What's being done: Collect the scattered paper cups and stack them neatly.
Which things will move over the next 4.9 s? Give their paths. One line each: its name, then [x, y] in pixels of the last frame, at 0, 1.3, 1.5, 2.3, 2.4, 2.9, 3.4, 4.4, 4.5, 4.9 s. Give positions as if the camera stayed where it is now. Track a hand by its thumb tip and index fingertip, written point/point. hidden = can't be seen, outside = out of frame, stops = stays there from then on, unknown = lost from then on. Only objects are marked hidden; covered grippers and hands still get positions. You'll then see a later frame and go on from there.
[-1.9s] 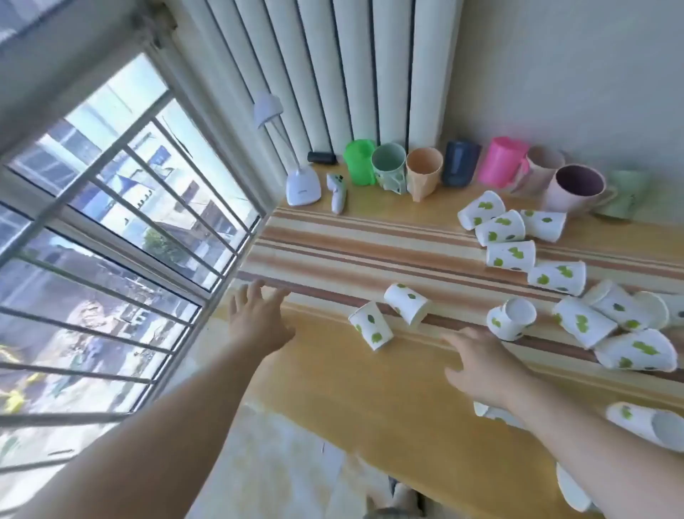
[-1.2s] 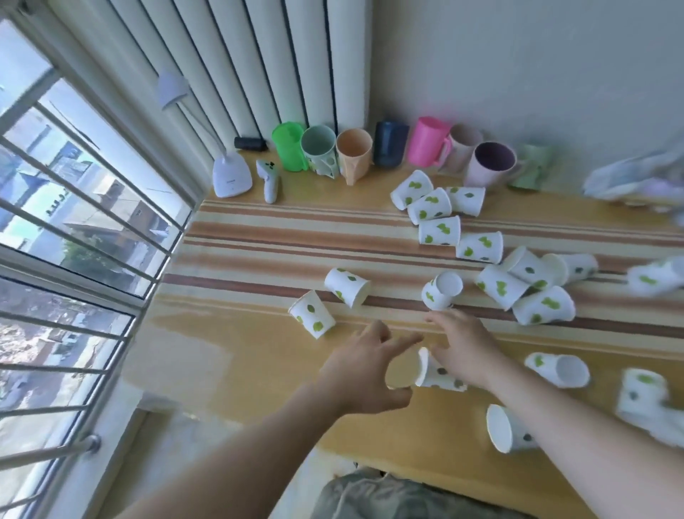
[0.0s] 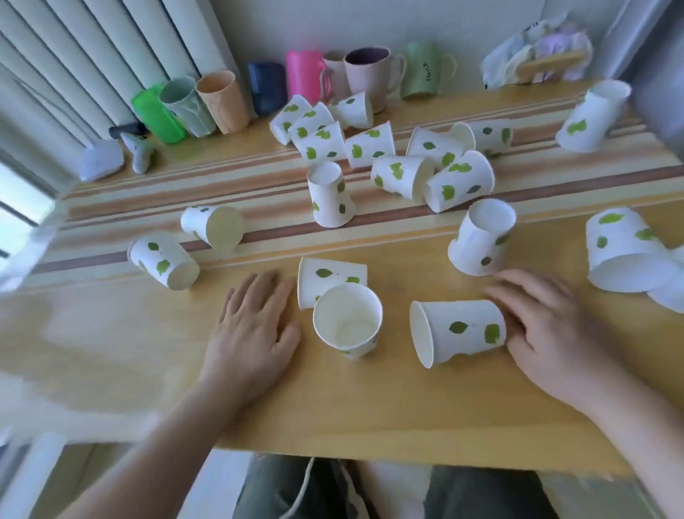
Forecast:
white paper cup with green leaves (base of stack): [347, 320] [381, 282] [367, 287] [317, 266] [317, 265] [313, 270] [335, 253] [334, 251] stops
white paper cup with green leaves: [457, 332] [401, 225] [379, 255] hidden hidden hidden hidden hidden hidden hidden
white paper cup with green leaves: [331, 279] [331, 279] [331, 279] [377, 216] [367, 198] [309, 249] hidden hidden hidden hidden
white paper cup with green leaves: [164, 261] [164, 261] [164, 261] [164, 261] [164, 261] [164, 261] [187, 268] hidden hidden hidden
left hand: [291, 321]/[290, 285] [404, 317]/[376, 272] [396, 311]/[372, 267] [330, 290]/[312, 246] [332, 289]/[314, 244] [326, 291]/[308, 243] [177, 247]/[176, 238] [262, 239]/[232, 202] [203, 232]/[188, 207] [227, 247]/[218, 204]
right hand: [515, 331]/[494, 297] [379, 271]/[430, 159] [353, 303]/[410, 190] [358, 238]/[369, 197] [345, 233]/[360, 177] [310, 302]/[320, 216] [319, 283]/[335, 254] [327, 280]/[332, 237] stops

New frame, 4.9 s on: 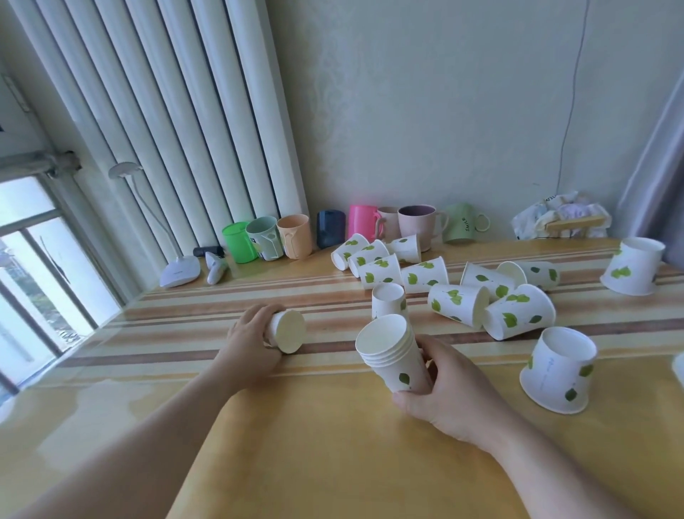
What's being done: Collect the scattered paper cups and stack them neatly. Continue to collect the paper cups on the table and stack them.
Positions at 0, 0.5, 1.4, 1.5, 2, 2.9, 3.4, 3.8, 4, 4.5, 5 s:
white paper cup with green leaves (base of stack): [398, 364] [404, 367] [428, 340] [424, 339] [428, 344] [430, 345] [414, 347] [422, 352] [422, 356] [420, 355] [412, 354]
white paper cup with green leaves: [283, 330] [368, 307] hidden hidden hidden hidden hidden hidden hidden hidden hidden
white paper cup with green leaves: [389, 301] [389, 301] [389, 301] [387, 303] [366, 317] [398, 290] hidden hidden hidden hidden hidden
white paper cup with green leaves: [559, 369] [559, 369] [559, 369] [559, 369] [559, 369] [559, 369] [559, 369] [548, 372] [580, 360] [547, 350] [458, 310]
left hand: [285, 355]/[285, 312] [392, 333]/[377, 303] [404, 312]/[366, 258] [407, 315]/[380, 264] [370, 316]/[362, 289] [432, 322]/[404, 290] [434, 369]/[418, 344] [436, 382]/[419, 359] [438, 387]/[419, 363] [435, 390]/[422, 362] [433, 385]/[423, 341]
right hand: [393, 397]/[395, 347] [394, 395]/[398, 355] [417, 366]/[430, 340] [412, 368]/[425, 339] [414, 372]/[427, 343] [414, 368]/[426, 325] [414, 393]/[416, 337] [524, 363]/[500, 313] [575, 386]/[579, 334] [538, 390]/[538, 339] [439, 348]/[447, 306]

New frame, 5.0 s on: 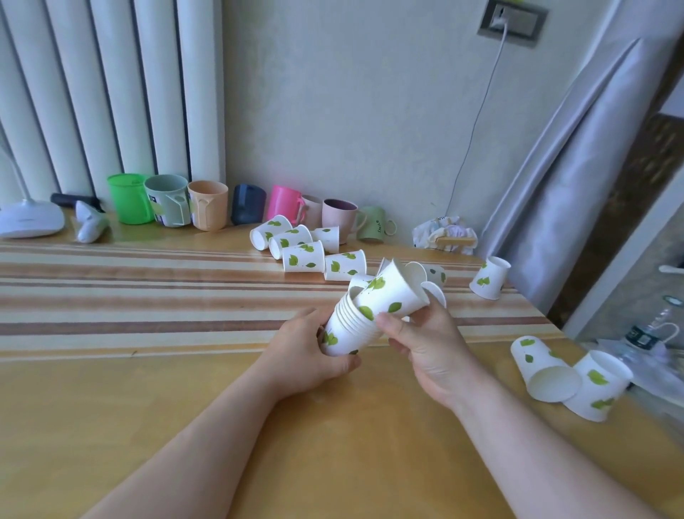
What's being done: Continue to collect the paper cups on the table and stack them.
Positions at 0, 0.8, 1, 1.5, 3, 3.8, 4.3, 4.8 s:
white paper cup with green leaves (base of stack): [342, 332] [344, 326] [345, 327] [346, 327] [328, 314] stops
white paper cup with green leaves: [432, 294] [417, 302] [430, 305] [441, 308] hidden hidden hidden hidden
white paper cup with green leaves: [361, 285] [361, 285] [361, 285] [361, 285] [393, 289] [423, 262] [361, 273] hidden
left hand: [359, 360]/[353, 320] [355, 351]/[351, 310] [354, 352]/[351, 313] [356, 353]/[352, 312] [342, 333]/[332, 307] [346, 335]/[335, 303] [347, 334]/[335, 302] [347, 329]/[334, 301]
right hand: [375, 325]/[380, 290] [410, 283]/[443, 295] [426, 292]/[461, 288] [424, 316]/[441, 298] [386, 304]/[406, 272] [426, 258]/[417, 253] [397, 281]/[389, 255] [378, 293]/[393, 262]

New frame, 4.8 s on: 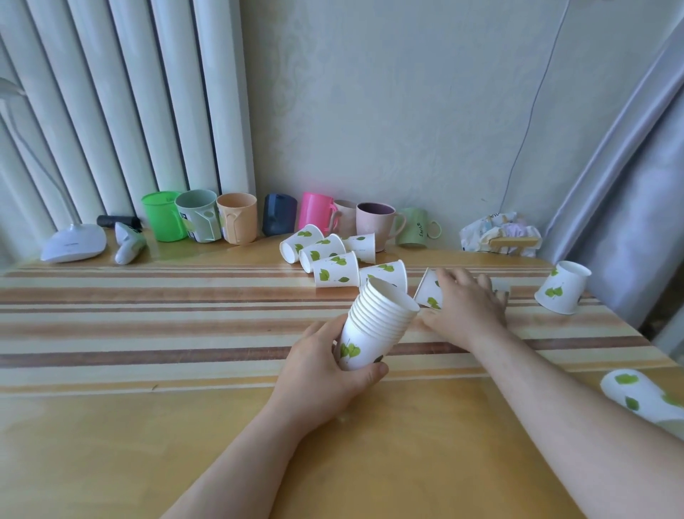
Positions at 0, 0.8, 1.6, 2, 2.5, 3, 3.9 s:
white paper cup with green leaves (base of stack): [360, 346] [358, 345] [359, 342] [358, 343] [357, 345] [355, 343] [344, 335]
white paper cup with green leaves: [436, 290] [464, 279] hidden hidden hidden hidden hidden
white paper cup with green leaves: [497, 287] [497, 287] [497, 287] [492, 306] [471, 283] [413, 278] hidden
left hand: [383, 364]/[367, 328] [379, 366]/[364, 320] [380, 362]/[365, 318] [381, 362]/[364, 313] [380, 360]/[362, 319] [382, 357]/[363, 313] [369, 347]/[350, 310]
right hand: [421, 312]/[438, 274] [453, 283]/[457, 271] [476, 311]/[472, 254] [508, 327]/[482, 286] [462, 273]/[467, 268] [393, 290]/[405, 256] [384, 307]/[389, 275]

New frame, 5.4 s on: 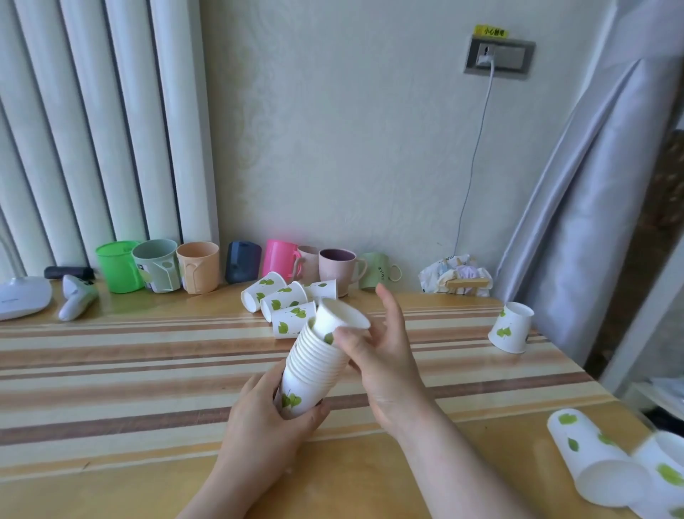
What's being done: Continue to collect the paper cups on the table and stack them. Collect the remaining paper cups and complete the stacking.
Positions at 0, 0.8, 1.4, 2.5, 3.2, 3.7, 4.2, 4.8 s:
white paper cup with green leaves (base of stack): [299, 394] [369, 381] stops
white paper cup with green leaves: [293, 320] [293, 320] [303, 316] [361, 303] hidden hidden hidden hidden
white paper cup with green leaves: [283, 300] [283, 300] [283, 300] [283, 300] [290, 305] [299, 307] [352, 302] hidden
left hand: [329, 408]/[312, 369] [262, 378]/[264, 366] [315, 340]/[302, 304] [383, 331]/[369, 314] [302, 321]/[274, 301] [310, 307]/[305, 315] [374, 320]/[356, 299] [284, 307]/[247, 272]
right hand: [328, 338]/[372, 284] [354, 397]/[371, 364] [356, 397]/[374, 359] stops

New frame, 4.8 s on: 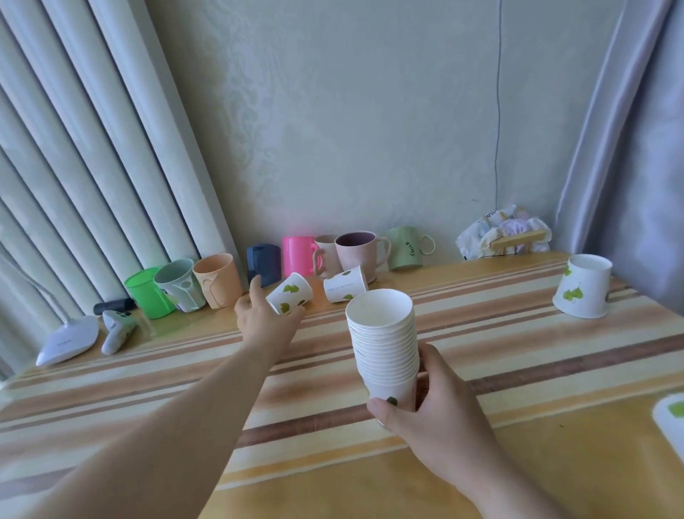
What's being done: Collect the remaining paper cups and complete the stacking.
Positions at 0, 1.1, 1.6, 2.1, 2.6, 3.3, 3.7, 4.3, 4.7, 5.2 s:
white paper cup with green leaves (base of stack): [390, 383] [392, 386] [392, 387] [391, 386] [390, 386] [392, 384] [391, 389] [383, 381] [419, 432] [450, 464]
white paper cup with green leaves: [289, 294] [307, 297] [337, 263] [378, 304] hidden hidden hidden hidden hidden hidden
white paper cup with green leaves: [345, 286] [345, 286] [345, 286] [345, 286] [350, 283] [321, 293] [363, 280] hidden hidden hidden
left hand: [302, 309]/[257, 279] [322, 290]/[338, 290] [366, 281]/[361, 256] [359, 324]/[352, 298] [358, 297]/[329, 258] [340, 281]/[342, 281] [378, 298]/[372, 272] [413, 403]/[389, 370] [447, 473]/[419, 419] outside/[451, 439]
right hand: [376, 407]/[392, 361] [373, 404]/[392, 361] [372, 402]/[392, 358] [371, 408]/[392, 362] [373, 411]/[391, 362] [374, 407]/[392, 362] [372, 405]/[392, 357] [369, 419]/[385, 363] [437, 504]/[420, 434] [655, 482]/[681, 440]

